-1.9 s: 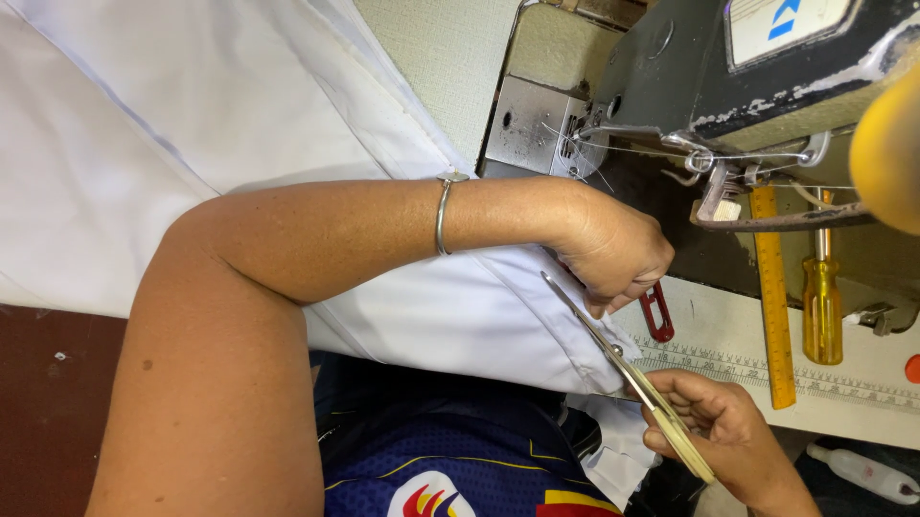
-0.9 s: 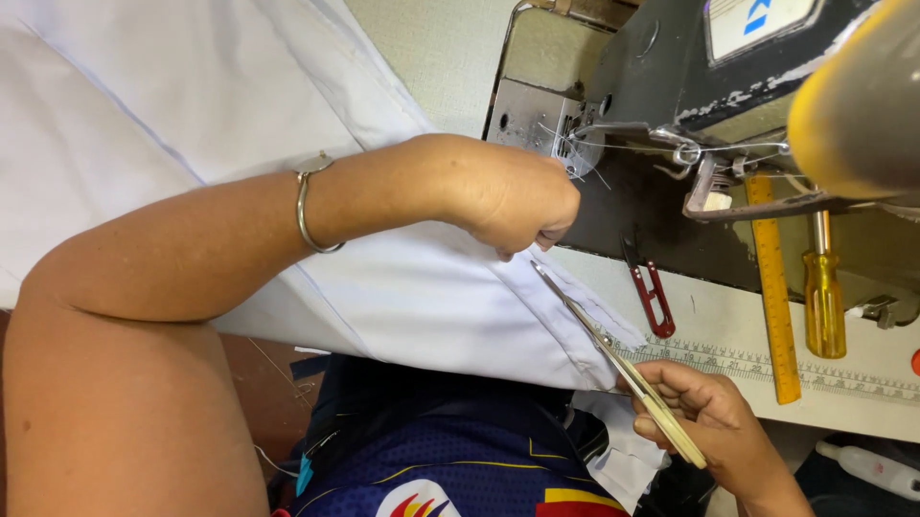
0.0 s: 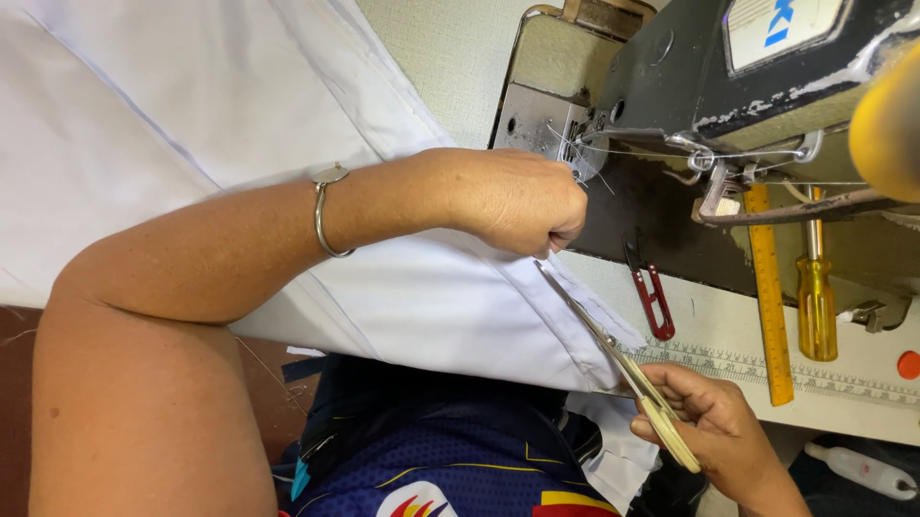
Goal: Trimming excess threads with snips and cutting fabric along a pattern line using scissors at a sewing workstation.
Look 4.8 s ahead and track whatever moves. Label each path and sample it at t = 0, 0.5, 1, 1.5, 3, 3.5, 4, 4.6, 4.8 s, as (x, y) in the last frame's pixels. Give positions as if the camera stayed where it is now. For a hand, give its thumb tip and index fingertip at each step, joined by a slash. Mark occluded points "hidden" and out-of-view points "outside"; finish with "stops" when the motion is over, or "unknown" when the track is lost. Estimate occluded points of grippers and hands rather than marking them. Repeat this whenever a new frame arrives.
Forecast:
white fabric garment panel: (244, 129) (245, 128) (266, 132) (299, 177) (415, 262) (251, 223) (446, 187) (457, 221) (456, 206)
cream-handled scissors: (621, 360) (624, 364) (735, 402) (723, 270) (712, 259) stops
left hand: (526, 230)/(521, 237) (520, 217)/(524, 227) (548, 237)/(526, 248) (577, 283)/(572, 278) unknown
right hand: (631, 427)/(620, 383) (636, 428)/(625, 383) (742, 476)/(730, 421) (714, 324)/(758, 288) (549, 316)/(556, 314) (474, 329)/(475, 302) (527, 299)/(552, 273) (895, 480)/(915, 475) (829, 429)/(849, 428)

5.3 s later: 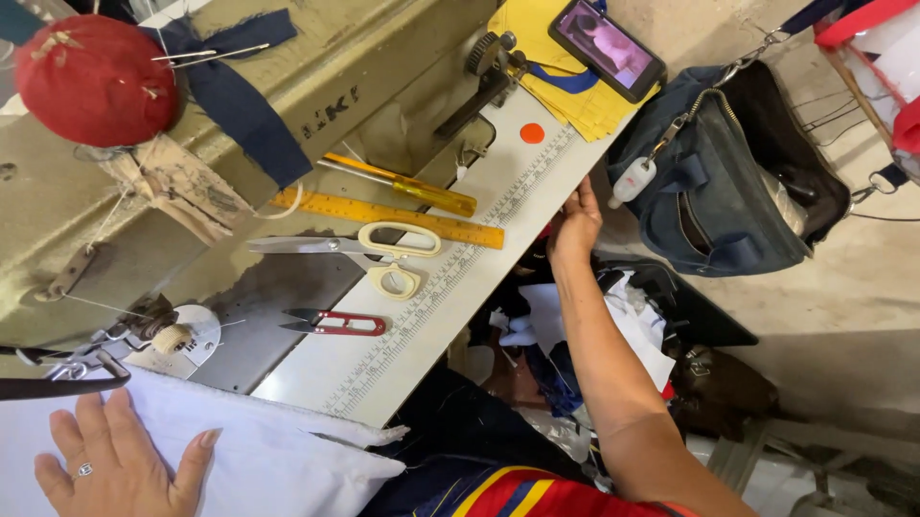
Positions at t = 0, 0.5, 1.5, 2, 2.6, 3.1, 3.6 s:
white fabric garment panel: (180, 438) outside (65, 491) (69, 494) (59, 512) (68, 505) (75, 497)
cream-handled scissors: (359, 250) (359, 250) (359, 250) (359, 250) (342, 243) (395, 291) outside
left hand: (207, 428)/(111, 400) (190, 451)/(93, 419) outside outside outside outside outside
right hand: (563, 191)/(579, 167) (556, 190)/(550, 178) unknown

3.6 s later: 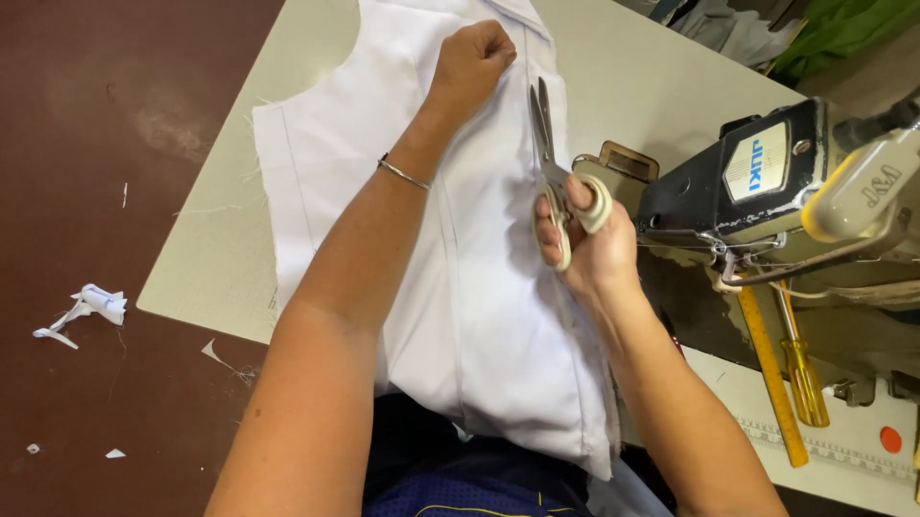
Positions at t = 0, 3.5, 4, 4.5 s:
white fabric garment panel: (446, 223) (474, 246) (462, 245) (470, 251)
cream-handled scissors: (555, 180) (761, 348) stops
left hand: (506, 55)/(505, 63) (581, 360)/(591, 352) (572, 363)/(588, 351) (571, 369)/(589, 357)

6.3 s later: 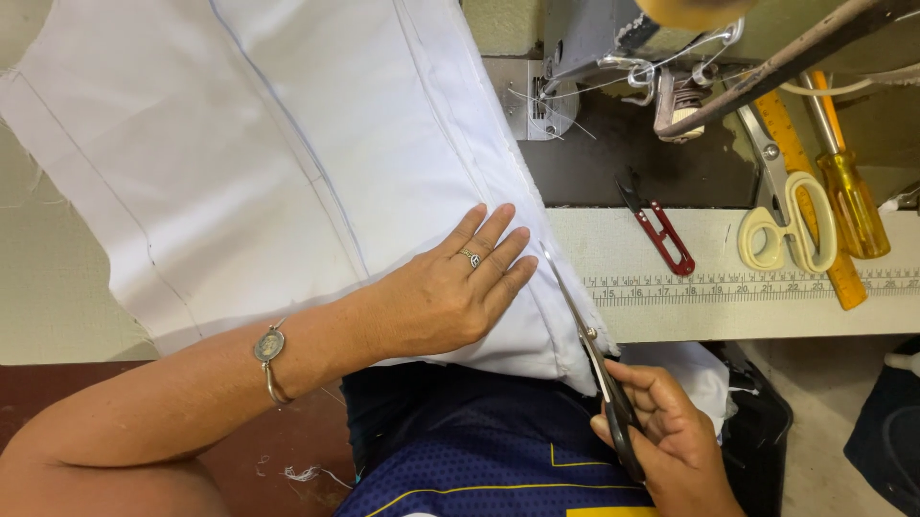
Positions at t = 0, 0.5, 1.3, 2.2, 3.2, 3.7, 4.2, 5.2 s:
white fabric garment panel: (309, 158) (311, 158) (297, 152) (299, 145) (297, 129) (290, 129) (286, 126) (279, 121)
black-handled scissors: (598, 359) (596, 357) (593, 349) (592, 342) (585, 328) (585, 330) (578, 312) (574, 299)
left hand: (504, 282)/(529, 260) (505, 288)/(528, 267) (508, 299)/(531, 276) (510, 298)/(532, 276) (490, 262)/(500, 216) (460, 243)/(471, 151) unknown
right hand: (595, 424)/(599, 368) (590, 422)/(597, 366) (587, 418)/(595, 361) (585, 406)/(597, 349) (576, 391)/(586, 335) (577, 393)/(587, 337) (568, 374)/(579, 319) (565, 358)/(577, 306)

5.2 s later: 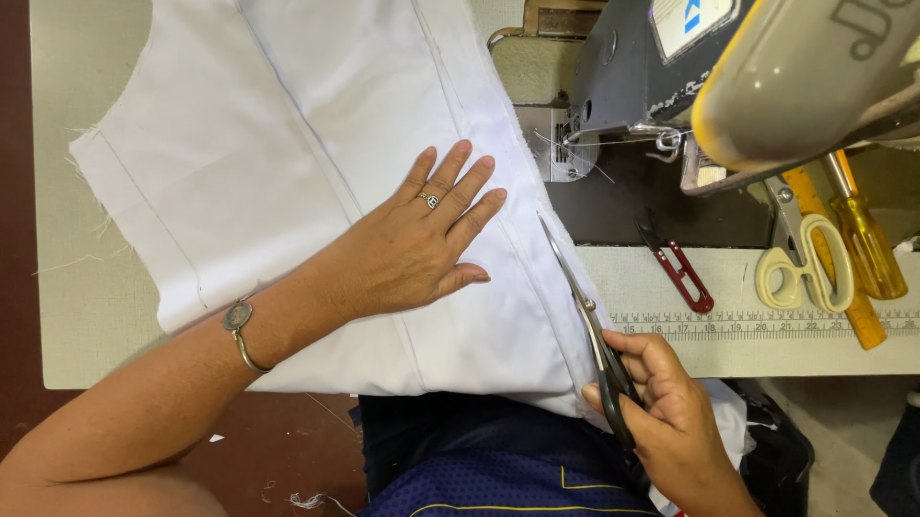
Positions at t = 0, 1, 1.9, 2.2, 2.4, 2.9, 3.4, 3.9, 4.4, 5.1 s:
white fabric garment panel: (323, 165) (323, 171) (347, 194) (369, 223) (379, 230) (389, 229) (398, 235) (391, 228) (399, 225) (398, 221)
black-handled scissors: (597, 335) (590, 320) (598, 342) (623, 393) (622, 396) (627, 408) (628, 406) (624, 401) (622, 402) (618, 388)
left hand: (489, 280)/(500, 194) (488, 282)/(500, 196) (510, 324)/(519, 238) (540, 378)/(548, 296) (548, 394)/(560, 312) (558, 403)/(574, 319) (563, 411)/(581, 326) (558, 411)/(578, 329) (516, 339)/(545, 246) (519, 344)/(544, 252)
right hand: (588, 394)/(599, 341) (582, 377)/(592, 325) (595, 399)/(600, 347) (618, 459)/(626, 400) (615, 462)/(623, 404) (620, 476)/(630, 413) (622, 473)/(630, 413) (619, 471)/(629, 406) (617, 467)/(623, 407) (611, 456)/(618, 396)

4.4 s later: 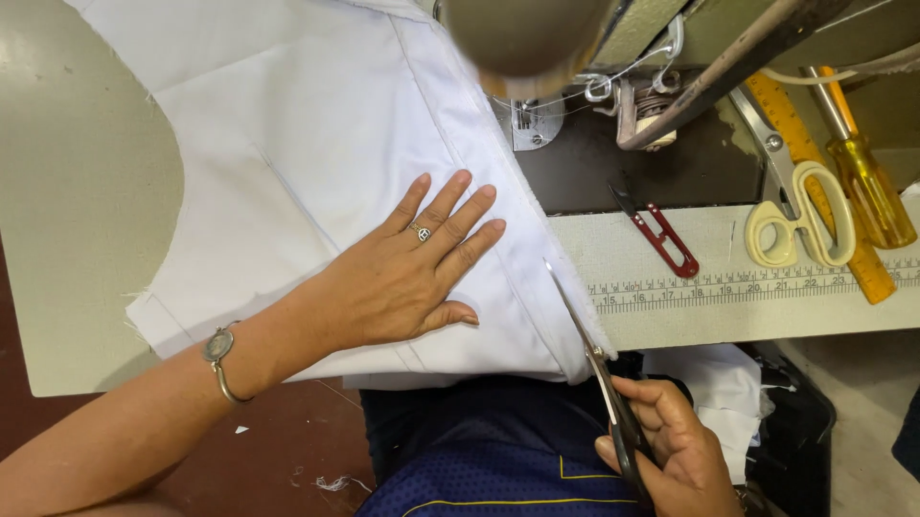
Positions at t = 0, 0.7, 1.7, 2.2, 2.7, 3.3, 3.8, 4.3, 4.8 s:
white fabric garment panel: (345, 215) (346, 211) (352, 244) (347, 244) (345, 249) (355, 234) (345, 233) (345, 233) (409, 234)
black-handled scissors: (604, 379) (598, 366) (608, 379) (610, 384) (600, 378) (606, 375) (594, 357) (601, 363) (572, 340)
left hand: (480, 323)/(501, 225) (484, 329)/(502, 232) (510, 374)/(520, 282) (510, 373)/(519, 283) (506, 385)/(517, 294) (471, 285)/(471, 185) (473, 282)/(474, 182) (474, 281)/(475, 182) (452, 290)/(461, 189)
right hand: (600, 445)/(605, 384) (591, 435)/(598, 374) (606, 450)/(609, 388) (607, 456)/(614, 391) (596, 449)/(604, 380) (600, 441)/(607, 378) (588, 425)/(595, 366) (598, 429)/(600, 373) (557, 407)/(577, 363)

